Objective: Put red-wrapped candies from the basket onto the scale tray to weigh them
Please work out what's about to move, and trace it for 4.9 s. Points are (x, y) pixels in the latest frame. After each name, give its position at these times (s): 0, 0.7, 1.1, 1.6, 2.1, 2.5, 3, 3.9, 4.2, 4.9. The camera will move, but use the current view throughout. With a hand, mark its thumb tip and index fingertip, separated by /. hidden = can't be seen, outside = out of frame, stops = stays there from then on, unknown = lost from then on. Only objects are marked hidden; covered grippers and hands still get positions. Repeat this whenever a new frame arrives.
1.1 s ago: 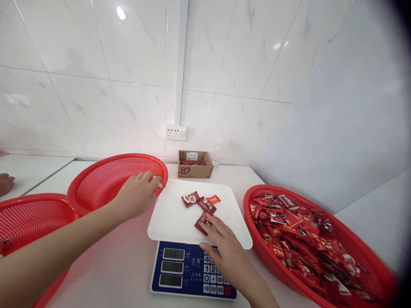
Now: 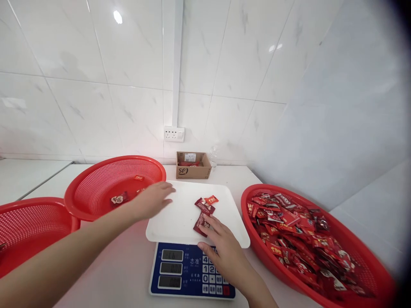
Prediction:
maroon candy packet: (204, 206) (169, 184) hidden hidden hidden hidden hidden hidden hidden hidden
maroon candy packet with white lettering: (203, 225) (207, 231) (205, 215) (121, 198) stops
small orange-red candy: (211, 199) (211, 199) (211, 199) (211, 199) (210, 203) (139, 170) (102, 195) stops
red circle-patterned candy packet: hidden hidden hidden hidden hidden hidden hidden (256, 202) (163, 219) (180, 210)
left hand: (170, 197)/(175, 192) (160, 189)/(168, 183) (137, 217)/(140, 208) (132, 226)/(139, 218) stops
right hand: (200, 243)/(197, 227) (207, 242)/(202, 238) (203, 218)/(199, 215) (167, 187)/(165, 169) (215, 206)/(210, 205) (163, 173)/(166, 154) (266, 227)/(253, 216) (256, 194)/(252, 197) (181, 211)/(186, 212) (200, 201)/(203, 191)

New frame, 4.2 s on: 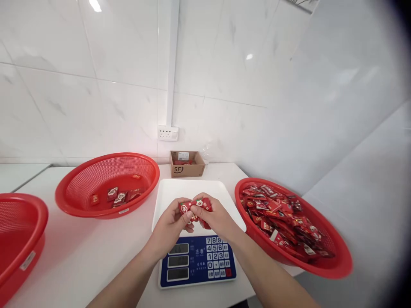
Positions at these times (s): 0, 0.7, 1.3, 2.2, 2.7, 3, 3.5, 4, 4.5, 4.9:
small orange-red candy: hidden (212, 197) (203, 196) stops
small dark red candy: hidden hidden (218, 199) (214, 204) (212, 206) stops
small red candy with white lettering: hidden hidden hidden hidden hidden hidden (272, 215) (218, 208) (194, 215) (194, 215)
small red candy with gold print: hidden hidden hidden hidden hidden hidden hidden (214, 197) (197, 204) (197, 204)
left hand: (194, 209)/(193, 203) (176, 204)/(179, 194) (182, 209)/(184, 199) (184, 216)/(189, 206) (180, 211)/(181, 202) (182, 214)/(183, 205) (180, 213)/(181, 203) (182, 215)/(184, 205) (182, 220)/(189, 208) (182, 223)/(190, 210)
right hand: (191, 205)/(193, 206) (202, 196)/(203, 187) (210, 198)/(206, 191) (190, 222)/(186, 207) (261, 229)/(251, 218) (253, 223)/(250, 217) (269, 209)/(268, 210) (219, 199)/(219, 199) (211, 202)/(207, 197) (210, 206)/(202, 198)

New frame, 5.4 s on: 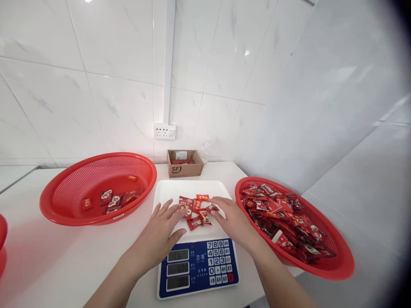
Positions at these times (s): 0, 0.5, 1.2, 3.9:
right hand: (213, 210)/(206, 201) (197, 217)/(192, 205) (186, 221)/(182, 202) (203, 218)/(198, 202)

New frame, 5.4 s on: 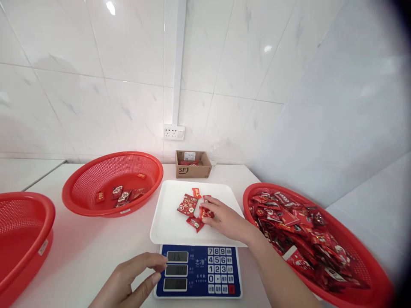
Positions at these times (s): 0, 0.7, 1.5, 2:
small red candy with gold print: (206, 213) (207, 217) (208, 223) hidden
right hand: (202, 216)/(198, 204) (205, 224)/(202, 207) (202, 211)/(202, 195) (188, 223)/(182, 204)

